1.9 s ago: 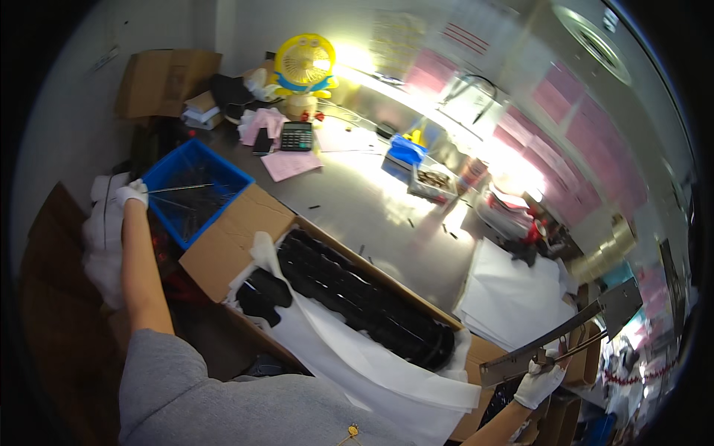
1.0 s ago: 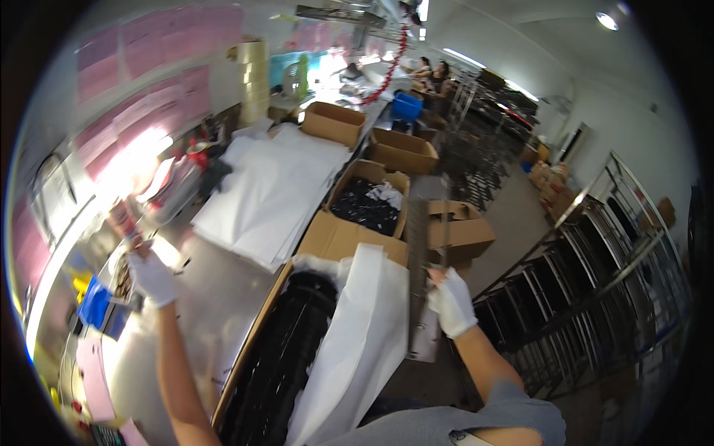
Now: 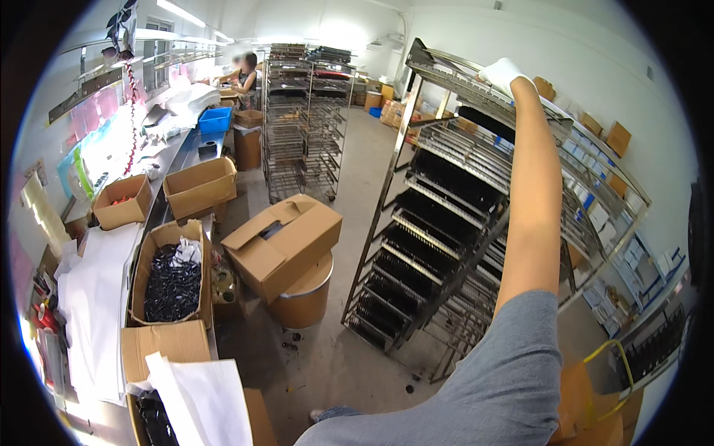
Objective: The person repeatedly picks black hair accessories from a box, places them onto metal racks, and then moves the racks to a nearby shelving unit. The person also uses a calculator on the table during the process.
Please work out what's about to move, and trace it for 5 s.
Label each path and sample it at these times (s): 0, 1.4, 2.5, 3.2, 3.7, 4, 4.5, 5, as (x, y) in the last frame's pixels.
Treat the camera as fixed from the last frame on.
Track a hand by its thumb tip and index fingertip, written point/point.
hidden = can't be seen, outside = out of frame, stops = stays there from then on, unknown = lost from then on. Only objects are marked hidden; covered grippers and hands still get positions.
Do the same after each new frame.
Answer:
metal slotted rack: hidden (104, 409) outside outside stops
right hand: (477, 80)/(485, 79) (116, 398)/(110, 387) (116, 430)/(107, 421) (109, 406)/(110, 425) outside/(115, 438) outside unknown

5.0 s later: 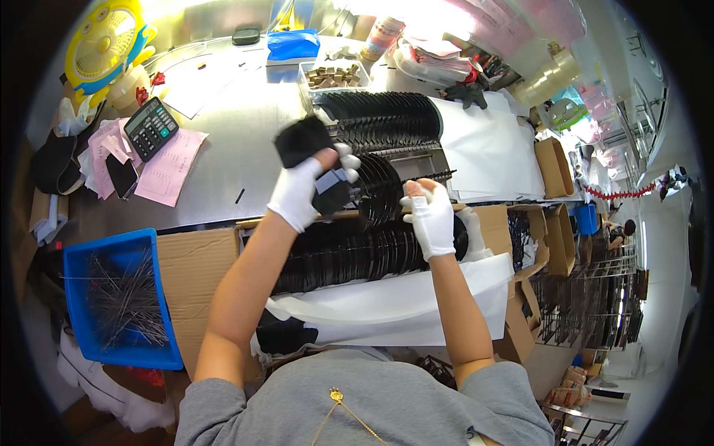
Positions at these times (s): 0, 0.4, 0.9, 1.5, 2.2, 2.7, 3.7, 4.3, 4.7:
bunch of curved black pieces: (316, 164) (326, 172) (348, 207) (362, 362) (303, 326) (335, 318) stops
bunch of curved black pieces: (379, 117) (379, 117) (379, 117) (379, 117) (379, 117) (379, 117) (379, 117) (342, 147) (352, 163)
left hand: (332, 152)/(344, 151) (339, 170)/(339, 168) (355, 207)/(361, 191) (345, 366)/(325, 307) (286, 342)/(290, 329) (328, 346)/(333, 328) (398, 224)/(392, 196) (352, 132)/(350, 125) (358, 146)/(363, 145)
right hand: (406, 181)/(415, 184) (374, 194)/(362, 199) (378, 219)/(373, 203) (351, 365)/(341, 332) (312, 335)/(333, 293) (420, 273)/(425, 258) (442, 130)/(436, 131) (398, 128)/(424, 129) (400, 131)/(396, 133)

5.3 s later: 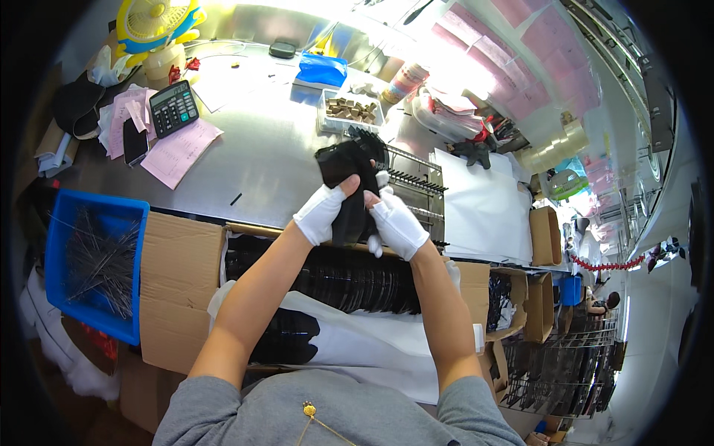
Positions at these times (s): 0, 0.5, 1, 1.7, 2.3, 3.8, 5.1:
metal slotted rack: (393, 192) (393, 192) (393, 192) (393, 192) (393, 192) (509, 264) (470, 265)
bunch of curved black pieces: (349, 190) (322, 194) (348, 218) (381, 316) (328, 328) hidden (326, 343)
thin metal rod: hidden hidden hidden hidden hidden (509, 283) (73, 269)
small metal clip: hidden hidden hidden hidden hidden (555, 252) (507, 232)
left hand: (356, 176)/(368, 170) (329, 184)/(333, 185) (345, 216)/(360, 222) (407, 297)/(400, 271) (279, 315)/(293, 308) (488, 270)/(476, 272) (32, 298)/(34, 288)
right hand: (370, 192)/(368, 205) (371, 160)/(363, 163) (372, 231)/(375, 229) (366, 336)/(391, 320) (318, 346)/(348, 320) (536, 279)/(540, 270) (500, 281)/(505, 268)

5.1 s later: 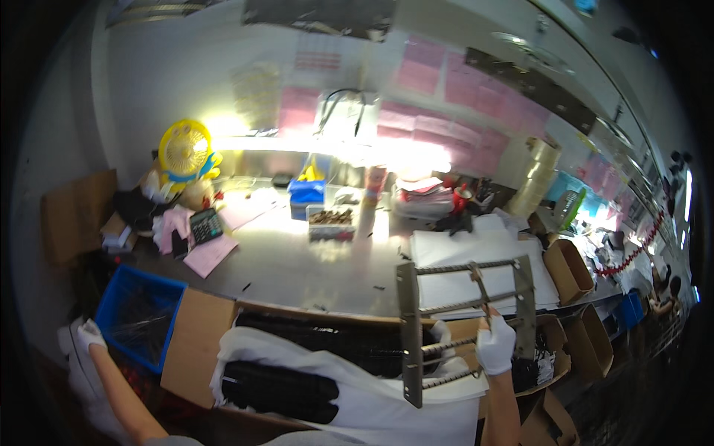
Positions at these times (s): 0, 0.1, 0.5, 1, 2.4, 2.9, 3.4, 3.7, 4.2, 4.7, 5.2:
metal slotted rack: (466, 321) (394, 316) (329, 342) (432, 409) hidden hidden hidden hidden hidden hidden hidden
metal slotted rack: hidden hidden hidden hidden hidden outside (335, 242) (333, 229) (339, 255) (335, 245) (330, 240)
bunch of curved black pieces: hidden hidden hidden hidden hidden outside (304, 244) (284, 191) (364, 278) (371, 264) (370, 265)
bunch of curved black pieces: hidden hidden hidden hidden hidden (573, 415) (376, 239) (364, 230) (332, 223) (327, 218) (321, 213)
thin metal rod: (123, 326) (142, 322) hidden hidden hidden hidden hidden hidden hidden hidden hidden
small metal clip: (474, 271) (369, 261) (290, 303) (340, 223) hidden hidden hidden hidden hidden hidden hidden
left hand: (78, 323)/(83, 319) (110, 310)/(115, 319) (284, 314)/(286, 310) (361, 224)/(358, 225) (384, 316)/(381, 304) (469, 440)/(477, 408) (352, 200)/(369, 195) (313, 215)/(332, 195) (303, 256)/(310, 250) (350, 295)/(368, 272) (342, 291)/(365, 276)
right hand: (485, 320)/(487, 306) (403, 310)/(402, 297) (311, 318)/(303, 311) (465, 403)/(481, 391) unknown

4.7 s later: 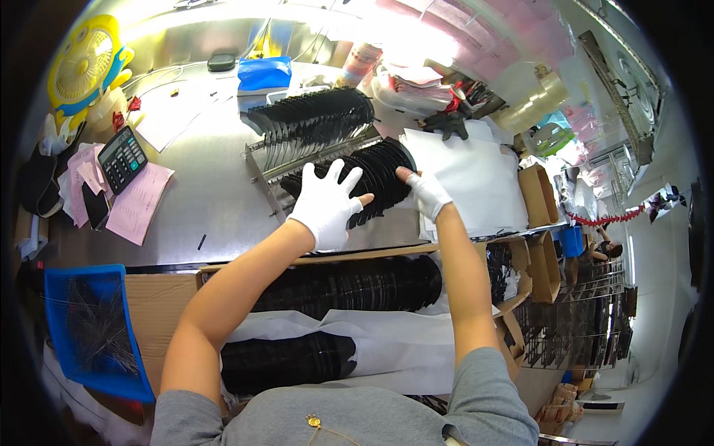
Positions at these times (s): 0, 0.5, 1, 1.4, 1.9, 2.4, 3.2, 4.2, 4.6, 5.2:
metal slotted rack: (321, 158) (317, 157) (353, 196) stops
bunch of curved black pieces: (363, 178) (358, 176) (387, 183) (254, 201) (293, 230) (263, 206) (280, 225) (343, 351) (358, 348) (358, 351)
bunch of curved black pieces: (310, 119) (313, 119) (328, 160) stops
left hand: (347, 228)/(367, 196) (337, 226)/(364, 201) (377, 221)/(374, 178) (266, 178)/(270, 189) (303, 212)/(305, 214) (282, 199)/(288, 192) (299, 221)/(298, 196) (343, 295)/(349, 287) (345, 373)/(364, 346) (347, 245)/(354, 235)
right hand: (392, 170)/(392, 171) (392, 173)/(399, 166) (378, 212)/(365, 210) (341, 221)/(360, 218) (401, 218)/(380, 220) (364, 226)/(375, 228) (354, 202)/(358, 184) (345, 366)/(375, 354) (352, 371)/(376, 333) (387, 165)/(394, 166)

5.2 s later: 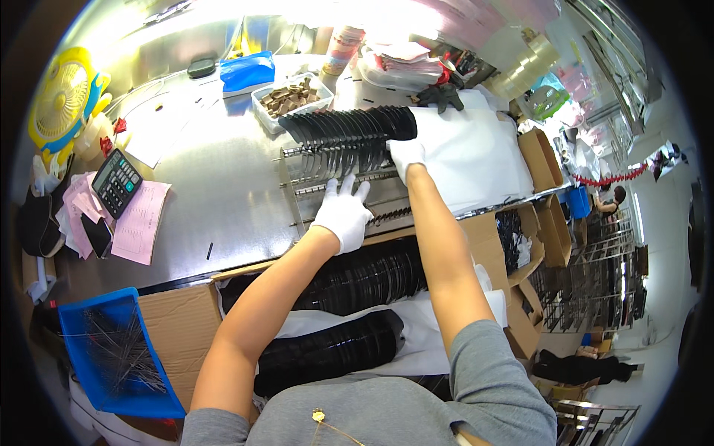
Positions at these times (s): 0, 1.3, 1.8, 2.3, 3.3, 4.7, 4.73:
metal slotted rack: (351, 184) (351, 184) (351, 184) (351, 184) (351, 184) (524, 216) (527, 214)
bunch of curved black pieces: (348, 134) (321, 198) (329, 187) (297, 189) (386, 252) hidden hidden
left hand: (356, 232)/(362, 221) (324, 181)/(318, 172) (332, 180)/(331, 171) (290, 177)/(290, 173) (402, 260)/(403, 242) (502, 237)/(489, 236) (504, 238)/(491, 238)
right hand: (385, 145)/(392, 145) (352, 143)/(385, 137) (382, 150)/(366, 155) (337, 122)/(360, 137) (385, 279)/(391, 253) (551, 224)/(551, 221) (550, 221)/(550, 218)

